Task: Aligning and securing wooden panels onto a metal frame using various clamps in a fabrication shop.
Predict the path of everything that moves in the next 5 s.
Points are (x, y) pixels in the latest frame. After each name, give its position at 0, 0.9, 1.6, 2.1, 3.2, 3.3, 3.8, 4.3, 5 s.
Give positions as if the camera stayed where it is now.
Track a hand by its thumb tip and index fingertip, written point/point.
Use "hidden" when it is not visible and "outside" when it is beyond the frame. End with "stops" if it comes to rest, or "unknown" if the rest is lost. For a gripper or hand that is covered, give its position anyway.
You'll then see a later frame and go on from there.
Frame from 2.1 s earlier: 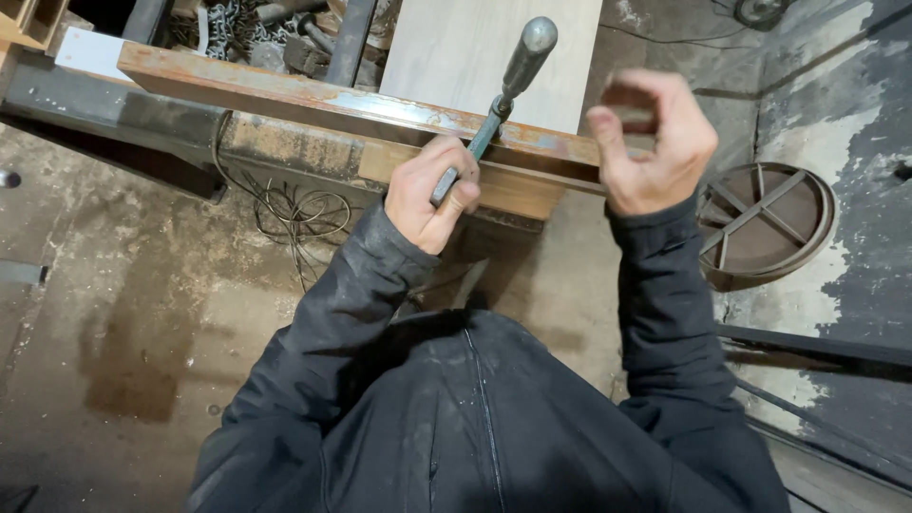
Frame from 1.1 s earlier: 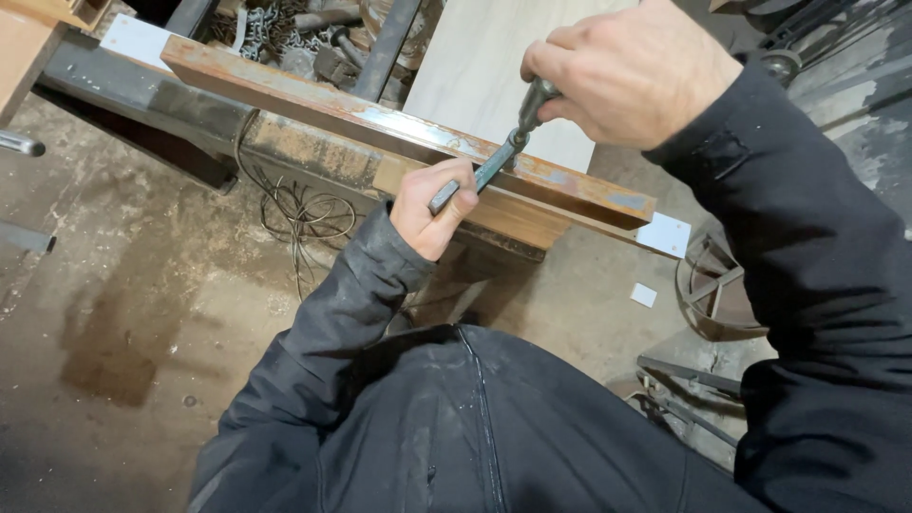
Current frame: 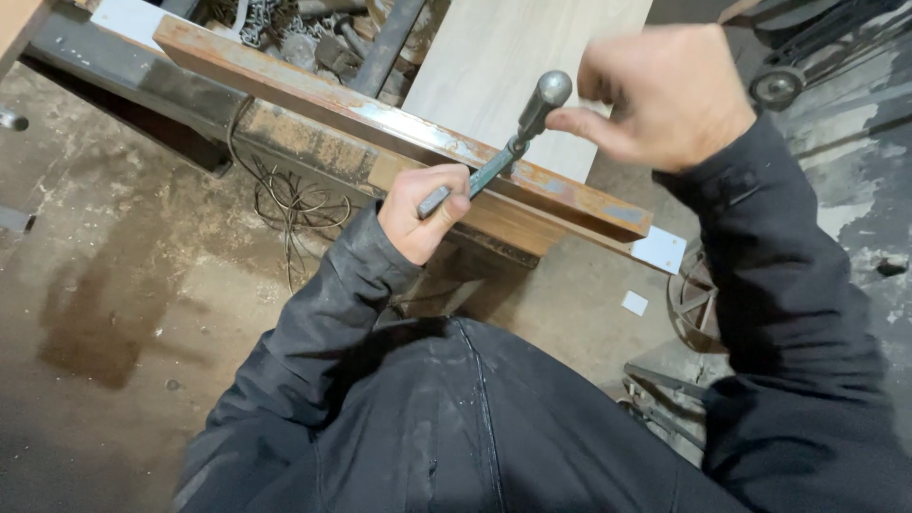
green F-clamp with metal handle: (492, 170) (484, 168) (478, 165) (473, 168) (471, 164) (472, 163) (464, 160) stops
left hand: (474, 200)/(449, 207) (470, 198)/(447, 205) (463, 188)/(439, 199) (464, 187)/(444, 200) (454, 164)/(456, 170) (454, 165)/(451, 178) (449, 150)/(439, 184) (461, 142)/(454, 175) (460, 139)/(451, 179)
right hand: (551, 127)/(605, 98) (502, 84)/(538, 116) (508, 52)/(518, 100) (518, 47)/(521, 98) (506, 50)/(511, 95) (516, 40)/(514, 83) (501, 57)/(505, 91) (515, 78)/(541, 111) (506, 85)/(548, 117)

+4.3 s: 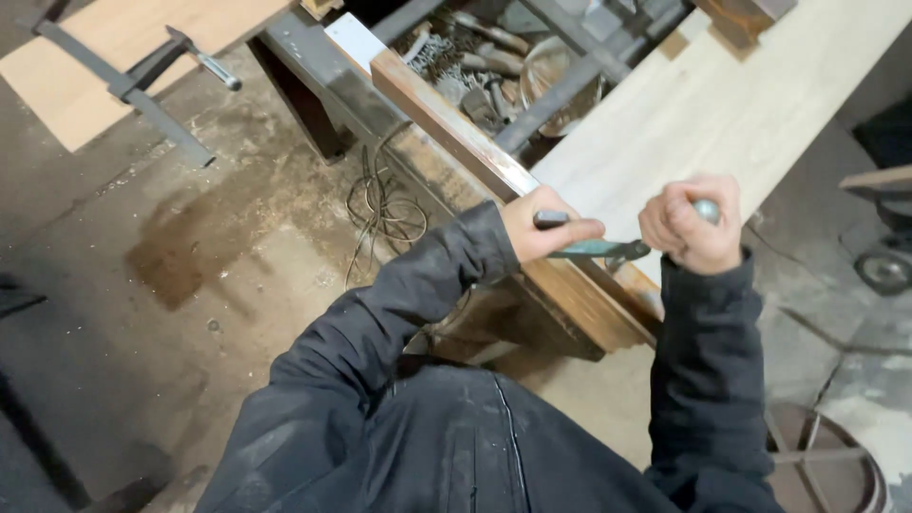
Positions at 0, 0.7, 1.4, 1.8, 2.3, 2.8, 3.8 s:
green F-clamp with metal handle: (591, 249) (598, 251) (614, 256) (614, 255) (624, 261) (593, 257) (590, 260)
left hand: (599, 232)/(577, 256) (601, 230)/(573, 258) (601, 235)/(554, 257) (604, 232)/(592, 255) (604, 240)/(604, 247) (592, 232)/(596, 242) (592, 235)/(604, 241)
right hand: (679, 202)/(686, 235) (667, 204)/(690, 241) (658, 194)/(674, 231) (673, 195)/(668, 223) (698, 183)/(707, 188) (671, 193)/(677, 239) (671, 191)/(678, 239)

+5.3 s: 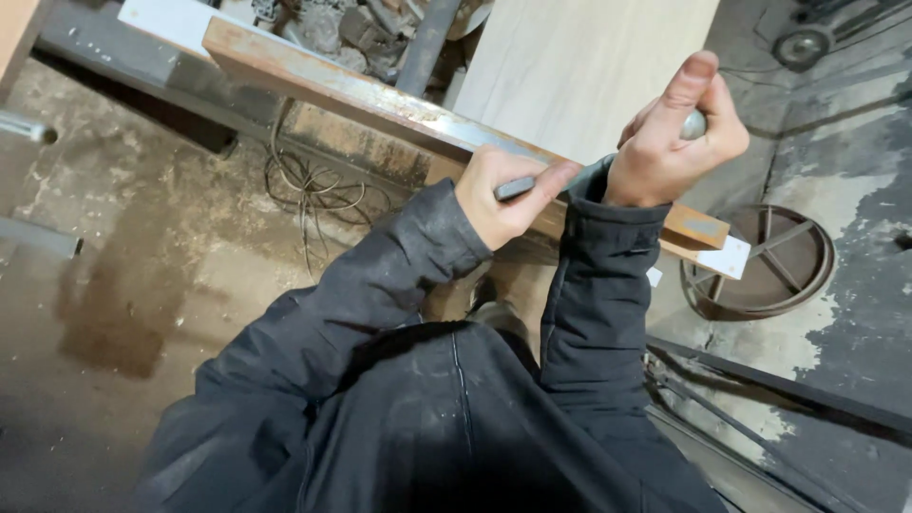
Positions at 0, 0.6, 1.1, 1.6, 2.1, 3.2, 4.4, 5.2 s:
green F-clamp with metal handle: (581, 181) (580, 177) (575, 176) (552, 184) (525, 205) stops
left hand: (567, 172)/(554, 188) (567, 177)/(546, 197) (565, 165)/(553, 179) (557, 213)/(530, 178) (350, 345)/(359, 322) (492, 482)/(505, 453) (495, 462)/(516, 439) (471, 477)/(495, 452)
right hand: (706, 63)/(655, 113) (648, 103)/(656, 154) (694, 65)/(646, 113) (806, 247)/(787, 156) (578, 355)/(583, 343) (604, 431)/(603, 402) (609, 423)/(609, 394) (554, 300)/(548, 249)

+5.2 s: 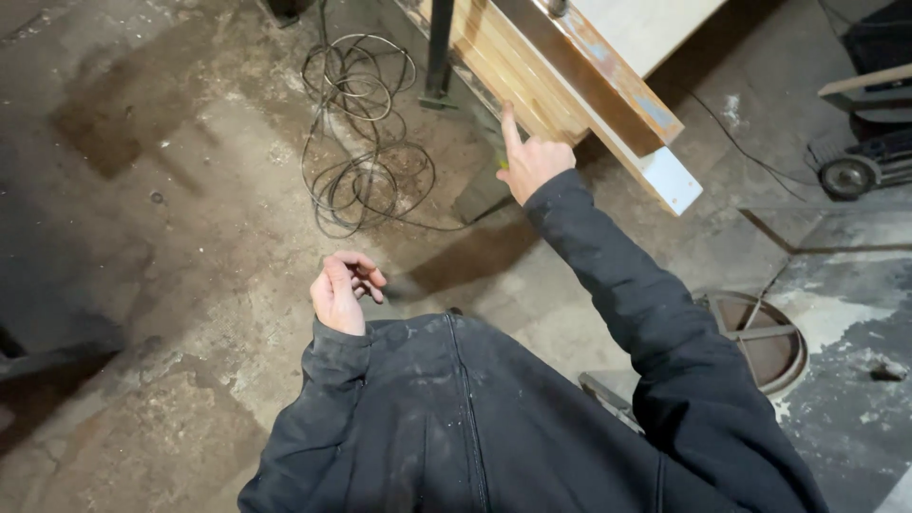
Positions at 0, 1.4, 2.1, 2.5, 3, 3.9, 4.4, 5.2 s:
left hand: (326, 257)/(367, 266) (188, 147)/(237, 169) (234, 125)/(270, 150) (151, 144)/(189, 161) (54, 157)/(98, 172) outside outside outside
right hand: (500, 176)/(513, 99) (502, 75)/(493, 29) (463, 207)/(469, 188) (334, 176)/(358, 131) (370, 56)/outside outside outside outside

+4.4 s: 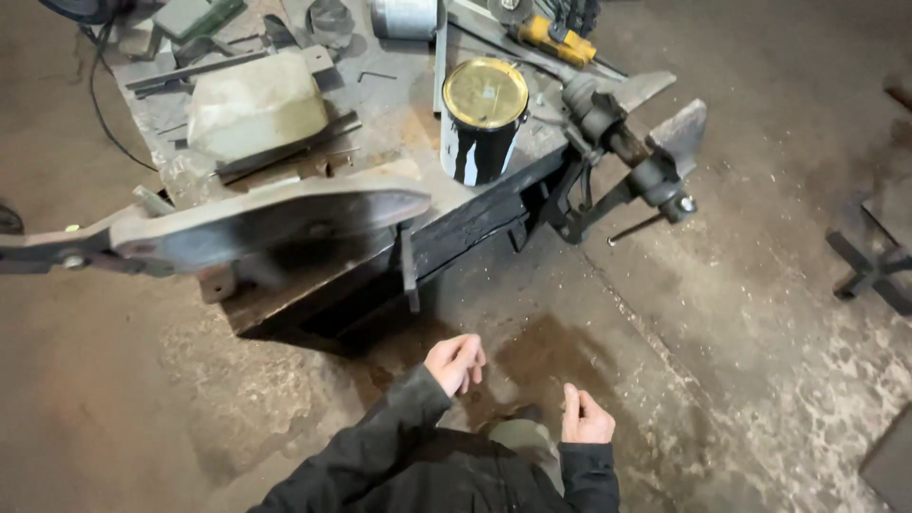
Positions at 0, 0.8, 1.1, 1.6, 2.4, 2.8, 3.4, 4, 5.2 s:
left hand: (475, 340)/(481, 362) outside outside outside outside outside outside outside outside
right hand: (568, 386)/(567, 399) (827, 298)/(822, 229) (901, 189)/(899, 130) unknown

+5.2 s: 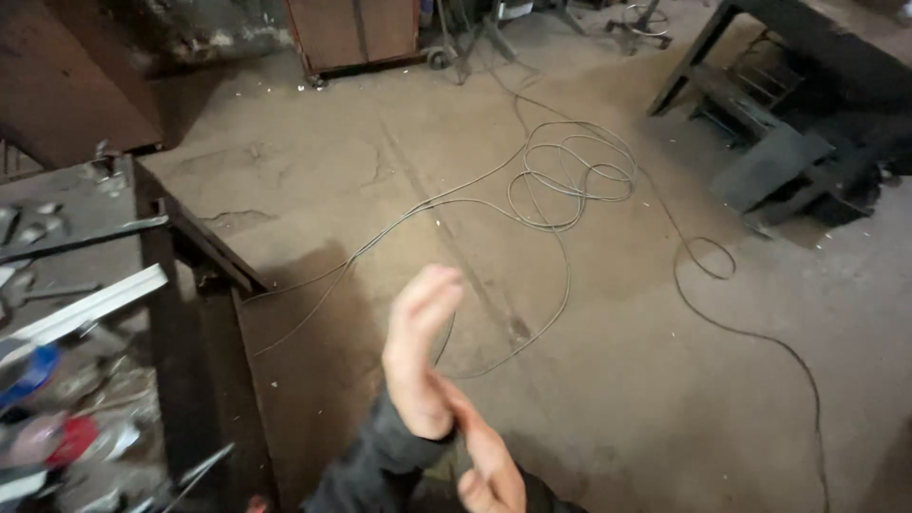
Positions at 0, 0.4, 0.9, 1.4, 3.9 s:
left hand: (478, 372)/(457, 295) (506, 111)/(511, 118) (528, 7)/(522, 14) outside outside

